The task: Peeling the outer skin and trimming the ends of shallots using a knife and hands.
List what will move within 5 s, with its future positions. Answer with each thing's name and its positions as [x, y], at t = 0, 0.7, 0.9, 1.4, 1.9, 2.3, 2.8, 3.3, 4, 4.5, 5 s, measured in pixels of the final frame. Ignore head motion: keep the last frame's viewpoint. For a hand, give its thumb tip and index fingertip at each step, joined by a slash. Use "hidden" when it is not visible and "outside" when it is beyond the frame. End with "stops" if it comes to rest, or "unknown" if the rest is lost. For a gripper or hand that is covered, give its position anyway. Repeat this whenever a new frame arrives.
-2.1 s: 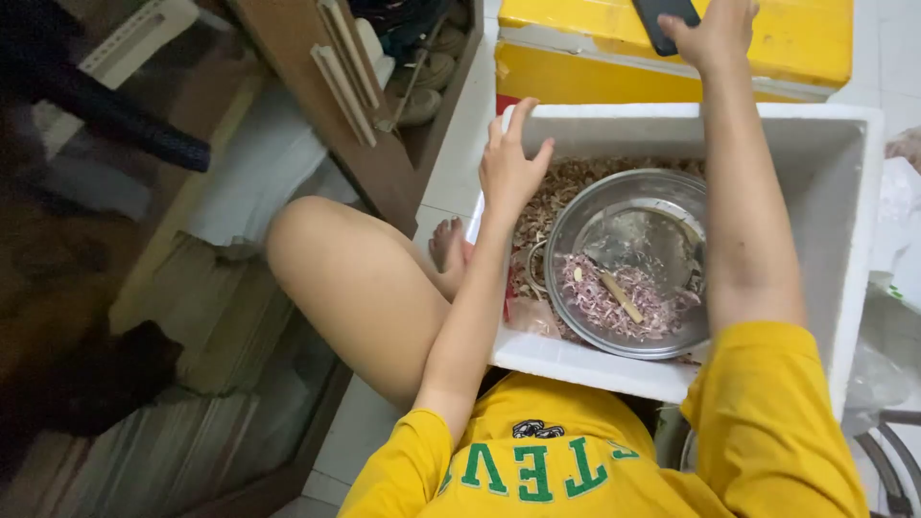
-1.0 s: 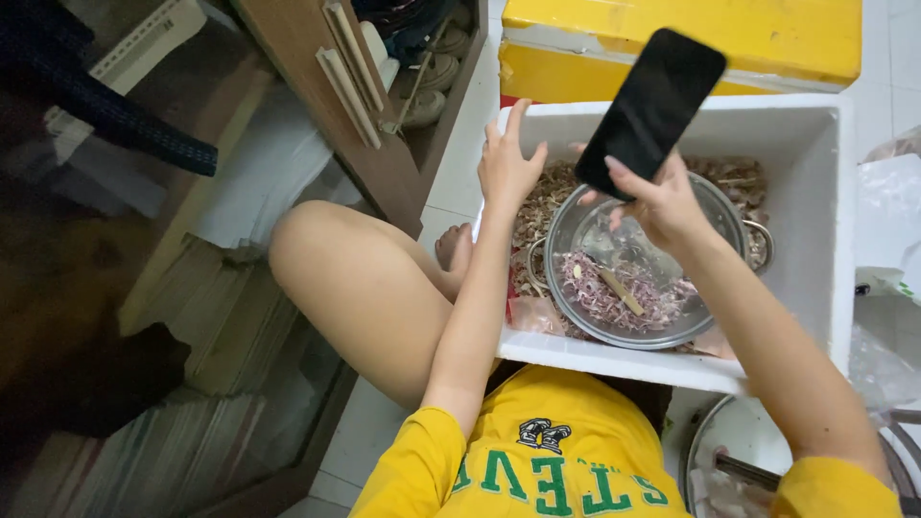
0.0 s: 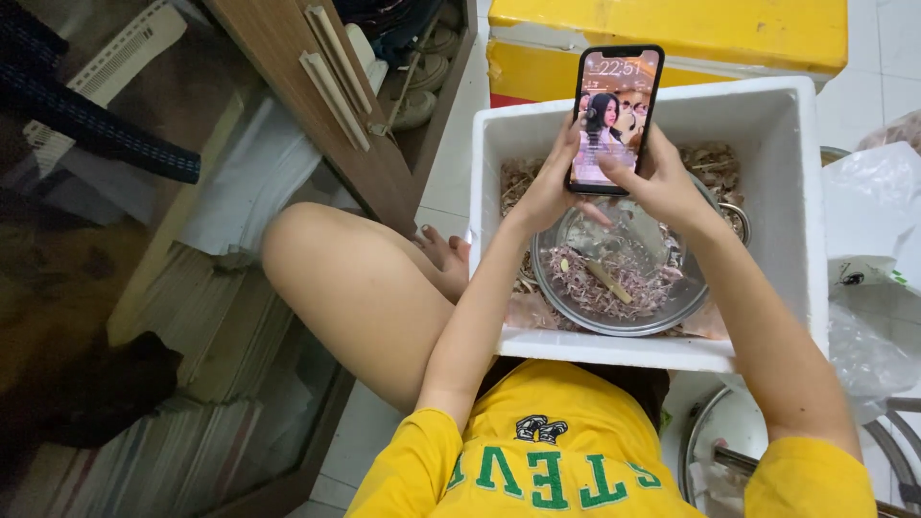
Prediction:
black smartphone: [614, 119] [616, 133] [616, 133] [622, 132] [624, 132] [633, 139] [639, 143] [639, 145] [617, 128] stops
left hand: [582, 131]/[581, 103] [586, 142]/[596, 108] [604, 161]/[598, 112] [588, 178]/[595, 109] [589, 179]/[597, 108] [598, 185]/[605, 114] [603, 191]/[614, 119] [606, 193]/[619, 119] [586, 173]/[593, 105] [584, 176]/[593, 107] [584, 183]/[595, 106]
right hand: [583, 157]/[613, 142] [635, 143]/[671, 75] [634, 144]/[672, 74] [621, 159]/[644, 91] [625, 158]/[644, 95] [615, 160]/[631, 93] [669, 119]/[719, 55] [668, 119]/[708, 65] [602, 196]/[664, 80] [623, 177]/[665, 81] [623, 170]/[667, 82]

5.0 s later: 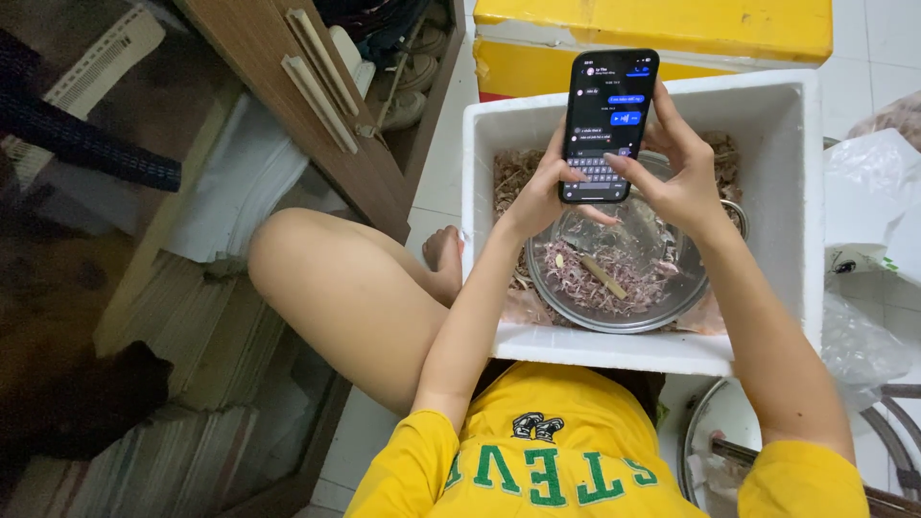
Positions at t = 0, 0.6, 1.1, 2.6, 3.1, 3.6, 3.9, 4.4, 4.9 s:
left hand: [574, 181]/[583, 104] [579, 182]/[581, 105] [576, 190]/[586, 104] [578, 193]/[589, 107] [586, 196]/[585, 108] [574, 197]/[582, 109] [576, 194]/[582, 108] [585, 175]/[588, 109] [582, 187]/[586, 109]
right hand: [613, 167]/[653, 78] [614, 167]/[653, 79] [596, 181]/[650, 78] [596, 172]/[655, 82] [604, 180]/[650, 79] [612, 177]/[647, 80] [615, 171]/[649, 80] [631, 155]/[653, 81] [622, 167]/[653, 80]

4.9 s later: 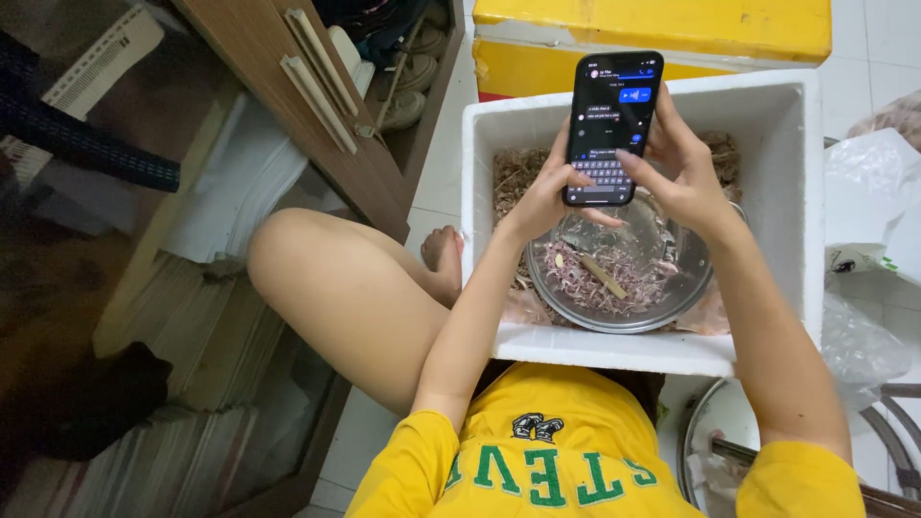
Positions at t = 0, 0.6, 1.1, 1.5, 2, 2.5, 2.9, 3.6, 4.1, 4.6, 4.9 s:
left hand: [582, 185]/[586, 107] [580, 185]/[585, 107] [579, 183]/[586, 107] [581, 174]/[584, 108] [577, 187]/[585, 106] [579, 187]/[586, 108] [578, 188]/[588, 106] [582, 181]/[588, 107] [580, 189]/[588, 108] [587, 175]/[591, 109] [570, 148]/[575, 102]
right hand: [623, 166]/[654, 77] [627, 165]/[652, 78] [618, 191]/[648, 82] [613, 171]/[651, 77] [617, 181]/[649, 79] [619, 181]/[649, 77] [605, 197]/[651, 79] [608, 172]/[654, 79] [628, 156]/[653, 80] [630, 150]/[653, 79] [623, 145]/[642, 81]

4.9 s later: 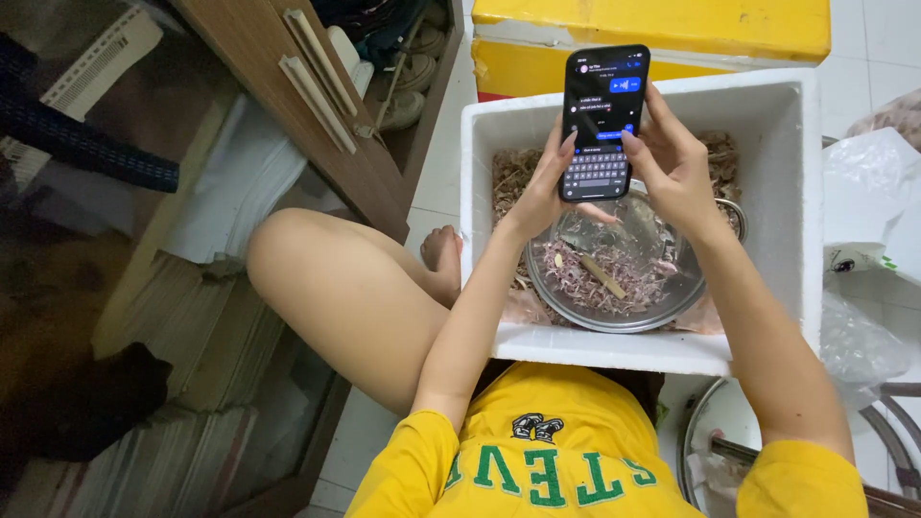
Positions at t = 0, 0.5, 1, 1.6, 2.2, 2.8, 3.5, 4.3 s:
black smartphone: [604, 122] [604, 122] [612, 124] [701, 85] [668, 36] outside [662, 25] [662, 25]
small wooden-handled knife: [596, 273] [596, 273] [596, 273] [596, 273] [596, 273] [596, 273] [596, 246] [597, 223]
left hand: [572, 148]/[577, 102] [570, 143]/[581, 98] [582, 140]/[604, 94] [646, 200]/[654, 176] [713, 373]/[731, 347] [699, 368]/[700, 360] [643, 308]/[619, 322] [571, 266]/[571, 260]
right hand: [625, 144]/[644, 80] [605, 170]/[647, 78] [602, 203]/[635, 94] [675, 134]/[702, 80] unknown

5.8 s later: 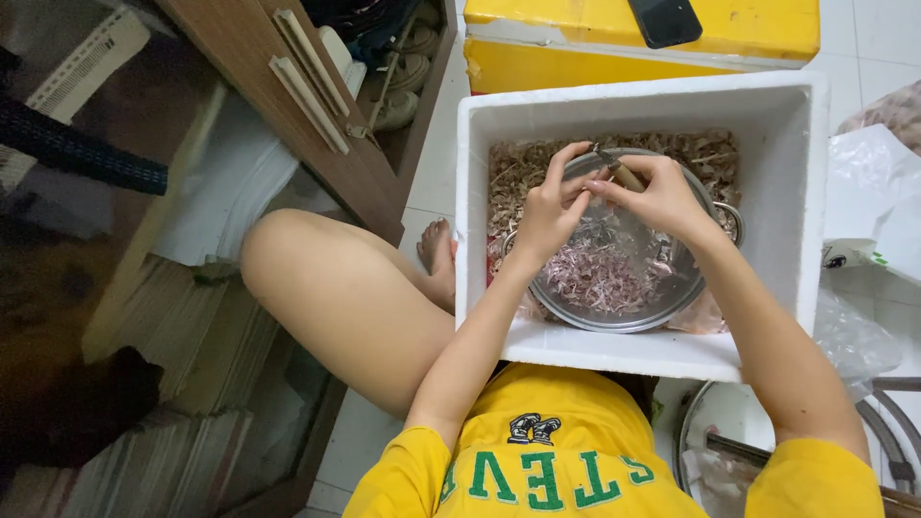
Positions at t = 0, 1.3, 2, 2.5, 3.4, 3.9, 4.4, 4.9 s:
small wooden-handled knife: [617, 168] [633, 159] [632, 176] [633, 170] [617, 187] [620, 192] [618, 194] [609, 179]
small pale shallot clove: [587, 183] [605, 164] [610, 184] [607, 186] [590, 182] [592, 188] [591, 188] [568, 171]
left hand: [586, 193]/[585, 142] [613, 192]/[603, 162] [605, 208]/[612, 184] [600, 196]/[608, 175] [594, 179]/[566, 145] [588, 176]/[603, 184] [587, 176]/[600, 179] [559, 160]/[571, 184]
right hand: [599, 188]/[604, 188] [615, 158]/[623, 178] [605, 199]/[614, 200] [602, 190]/[612, 190] [588, 205]/[591, 180] [599, 196]/[597, 174] [594, 199]/[591, 173] [599, 185]/[587, 156]

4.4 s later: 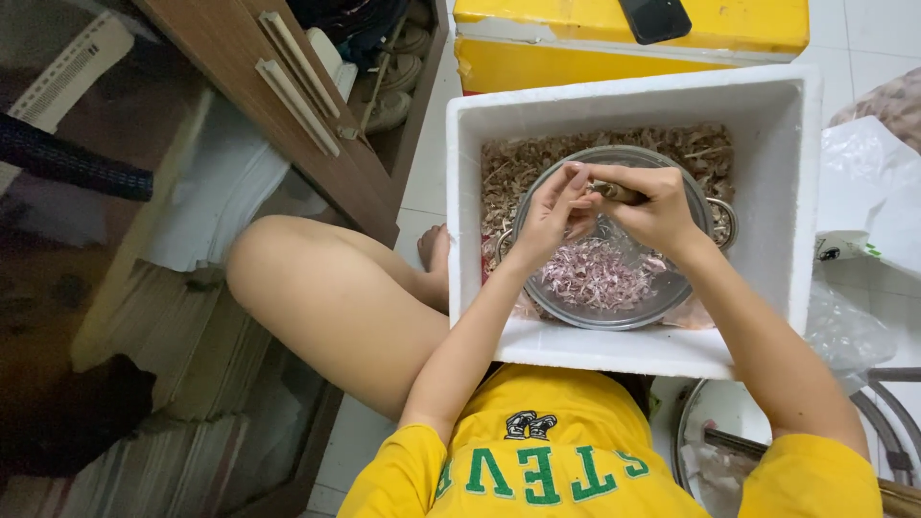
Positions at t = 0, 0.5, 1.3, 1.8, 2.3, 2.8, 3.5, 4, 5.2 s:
small wooden-handled knife: [610, 190] [600, 175] [592, 188] [595, 191] [596, 179] [614, 163] [598, 185] [603, 183] [604, 179]
small pale shallot clove: [583, 184] [560, 168] stops
left hand: [579, 173]/[592, 175] [550, 157]/[563, 181] [549, 160]/[566, 173] [552, 161]/[569, 175] [557, 163]/[573, 177] [558, 165]/[575, 181] [557, 164]/[575, 179] [555, 167]/[582, 171] [549, 163]/[573, 177]
right hand: [587, 196]/[583, 170] [590, 182]/[578, 153] [593, 188]/[569, 167] [598, 184]/[570, 168] [598, 180]/[579, 163] [614, 162]/[596, 141] [591, 187]/[575, 167] [599, 183]/[579, 162] [599, 181]/[581, 163]

